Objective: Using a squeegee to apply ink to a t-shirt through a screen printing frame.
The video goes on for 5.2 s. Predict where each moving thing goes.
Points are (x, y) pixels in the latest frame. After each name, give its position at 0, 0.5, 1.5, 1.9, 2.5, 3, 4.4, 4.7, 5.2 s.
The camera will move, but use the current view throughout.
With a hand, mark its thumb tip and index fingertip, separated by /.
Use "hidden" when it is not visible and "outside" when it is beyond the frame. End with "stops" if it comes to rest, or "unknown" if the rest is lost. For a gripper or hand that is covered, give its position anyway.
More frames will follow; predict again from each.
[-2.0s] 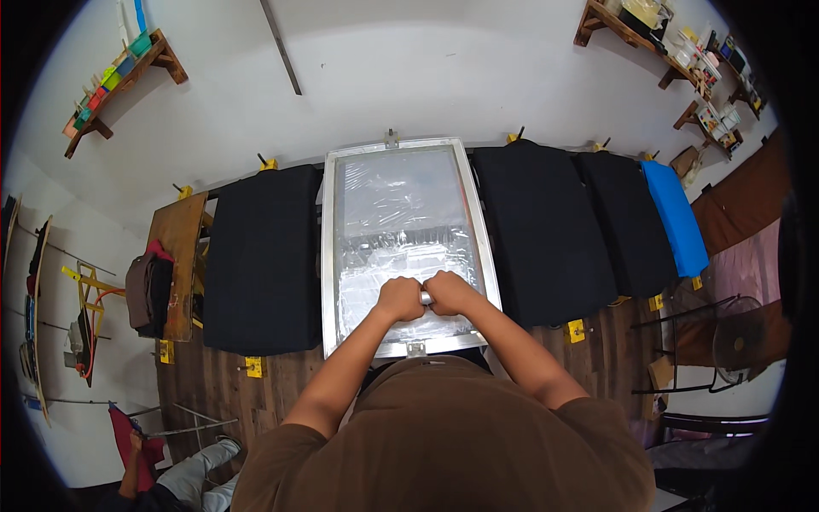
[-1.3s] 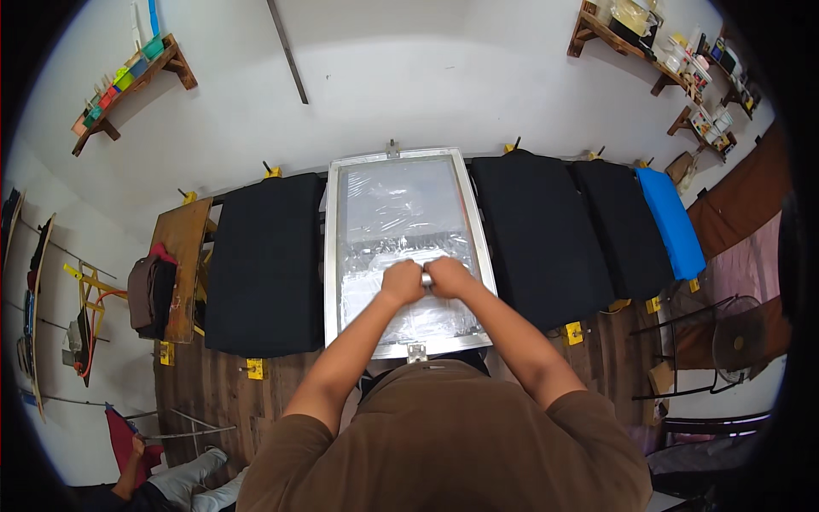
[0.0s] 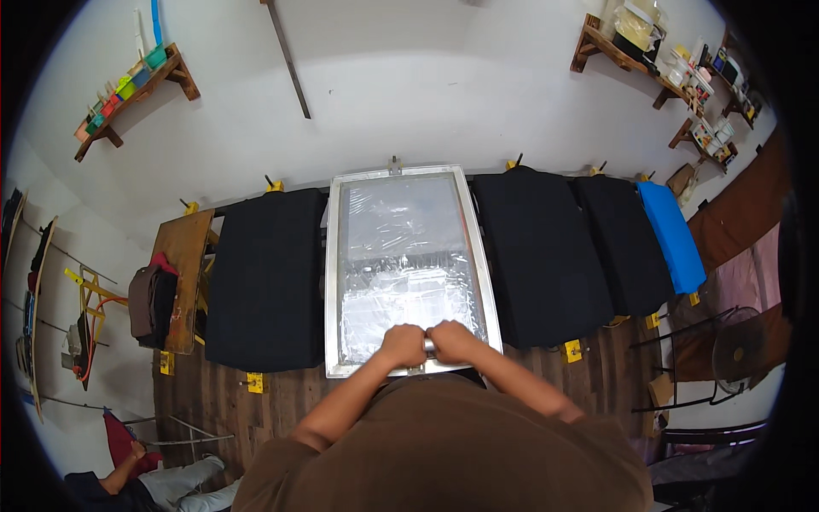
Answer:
metal-handled squeegee: (429, 343) (426, 335) (429, 350) (426, 292) (427, 320) (427, 339) (426, 304) (429, 341) (430, 307)
left hand: (424, 352)/(420, 344) (418, 335)/(420, 328) (421, 353)/(420, 347) (420, 300)/(417, 295) (418, 330)/(417, 325) (419, 343)/(423, 333) (415, 311)/(420, 302) (418, 349)/(421, 340) (422, 309)/(424, 303)
right hand: (436, 350)/(433, 341) (433, 332)/(430, 325) (437, 352)/(431, 344) (431, 299)/(430, 290) (438, 325)/(428, 316) (435, 344)/(429, 334) (437, 308)/(429, 298) (440, 345)/(431, 335) (438, 311)/(432, 302)

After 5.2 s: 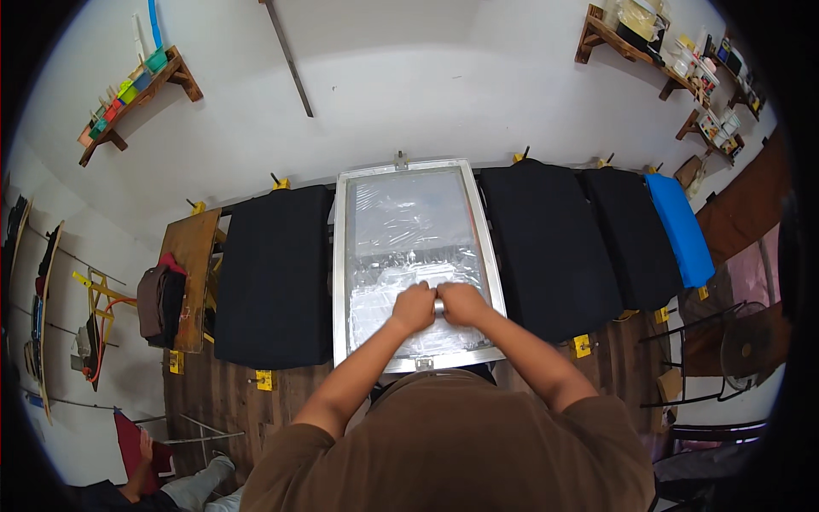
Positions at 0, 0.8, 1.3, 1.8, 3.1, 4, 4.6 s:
metal-handled squeegee: (439, 305) (436, 298) (439, 310) (441, 347) (438, 347) (445, 359) (445, 359)
left hand: (430, 306)/(433, 300) (425, 305)/(428, 299) (431, 323)/(426, 316) (431, 351)/(433, 345) (427, 349)/(429, 343) (327, 338)/(319, 337) (327, 329)/(335, 340)
right hand: (447, 308)/(441, 300) (446, 303)/(442, 294) (449, 321)/(439, 306) (451, 349)/(444, 340) (447, 346)/(441, 338) (503, 317)/(512, 310) (505, 313)/(508, 325)

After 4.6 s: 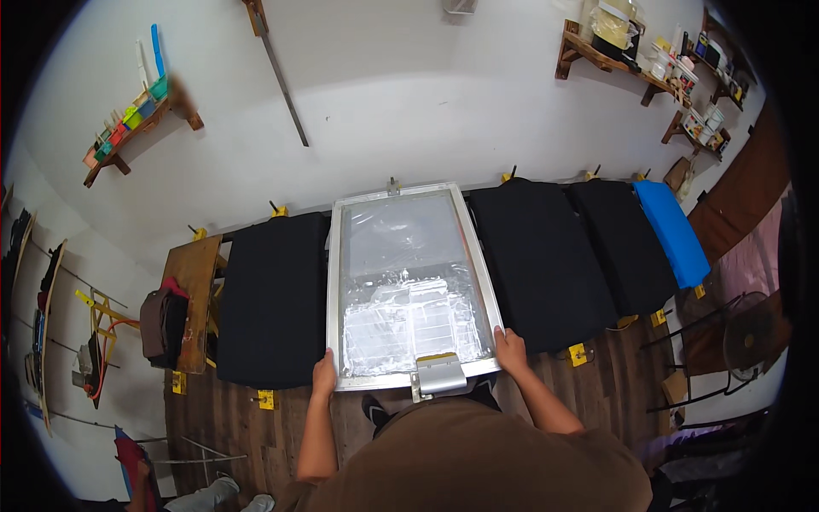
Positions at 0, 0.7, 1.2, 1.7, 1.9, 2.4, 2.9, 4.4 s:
left hand: (326, 347)/(335, 359) (324, 343)/(333, 357) (323, 343)/(329, 361) (323, 342)/(330, 360) (321, 344)/(328, 360) (320, 336)/(330, 342) (326, 342)/(336, 348) (311, 342)/(338, 347)

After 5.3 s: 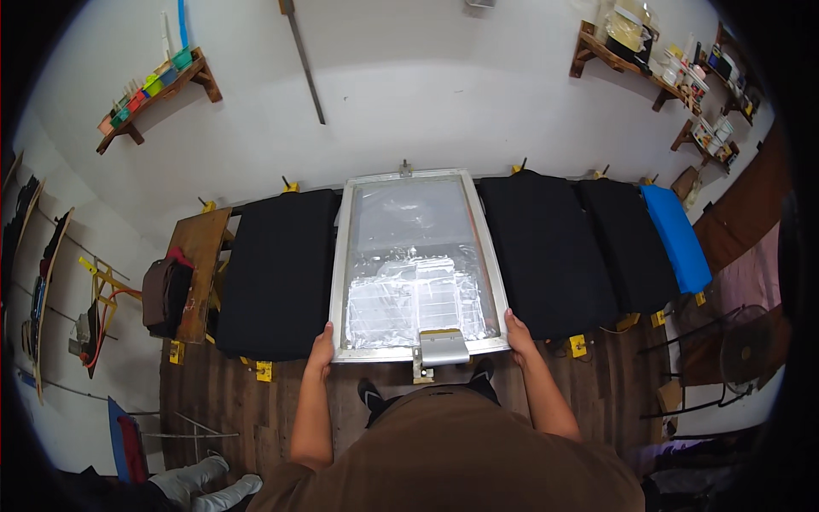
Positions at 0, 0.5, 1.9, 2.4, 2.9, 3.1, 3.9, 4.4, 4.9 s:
metal-handled squeegee: (443, 348) (443, 348) (443, 348) (441, 346) (437, 325) (435, 292) (434, 299) (434, 303) (435, 329)
left hand: (328, 322)/(342, 328) (332, 331)/(343, 335) (332, 338)/(329, 339) (438, 360)/(433, 339) (430, 333)/(427, 326) (428, 303)/(424, 296) (430, 307)/(425, 299) (428, 311)/(423, 304) (429, 336)/(426, 331)
right hand: (509, 308)/(493, 312) (507, 312)/(493, 316) (497, 319)/(505, 314) (458, 363)/(452, 345) (445, 333)/(443, 324) (443, 303)/(440, 295) (442, 306)/(438, 299) (441, 312)/(439, 302) (445, 335)/(442, 328)

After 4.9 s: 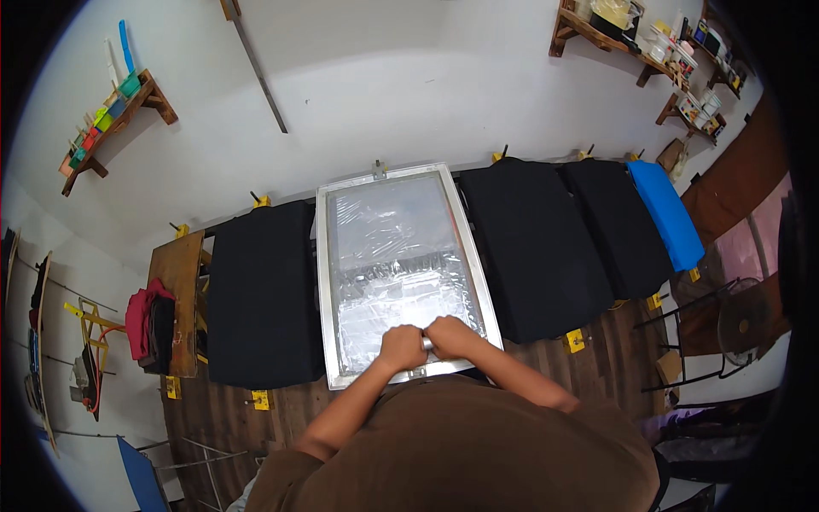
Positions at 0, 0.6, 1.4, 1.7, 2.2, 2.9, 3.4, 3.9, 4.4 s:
metal-handled squeegee: (426, 342) (417, 302) (420, 295) (427, 342) (424, 296) (424, 299) (428, 337) (421, 306) (430, 342)
left hand: (421, 349)/(417, 344) (413, 310)/(410, 300) (413, 305)/(410, 298) (417, 350)/(418, 341) (419, 306)/(416, 298) (418, 309)/(415, 302) (419, 345)/(419, 339) (416, 316)/(415, 304) (420, 350)/(421, 343)
right hand: (437, 346)/(434, 339) (426, 307)/(420, 298) (429, 301)/(422, 293) (437, 346)/(431, 338) (433, 303)/(427, 295) (432, 305)/(426, 297) (438, 343)/(433, 334) (429, 314)/(424, 304) (438, 348)/(435, 341)

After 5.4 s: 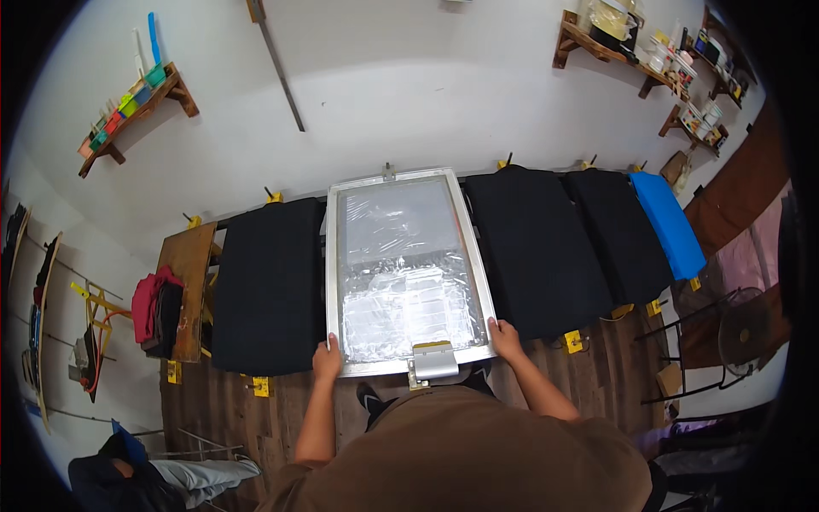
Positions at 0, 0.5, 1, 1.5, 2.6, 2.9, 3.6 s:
metal-handled squeegee: (435, 361) (431, 365) (361, 374) (317, 369) (282, 376) (289, 373) (306, 374)
aluminum screen printing frame: (406, 265) (398, 259) (339, 266) (293, 269) (251, 284) (256, 286) (269, 289)
left hand: (330, 332)/(322, 339) (301, 325)/(323, 332) (241, 325)/(263, 337) (214, 323)/(226, 333) (198, 333)/(212, 340) (204, 332)/(217, 343) (224, 340)/(229, 348)
right hand: (490, 317)/(493, 326) (501, 316)/(497, 330) (436, 329)/(437, 344) (380, 330)/(387, 343) (328, 343)/(338, 359) (333, 340)/(345, 354) (344, 340)/(354, 353)

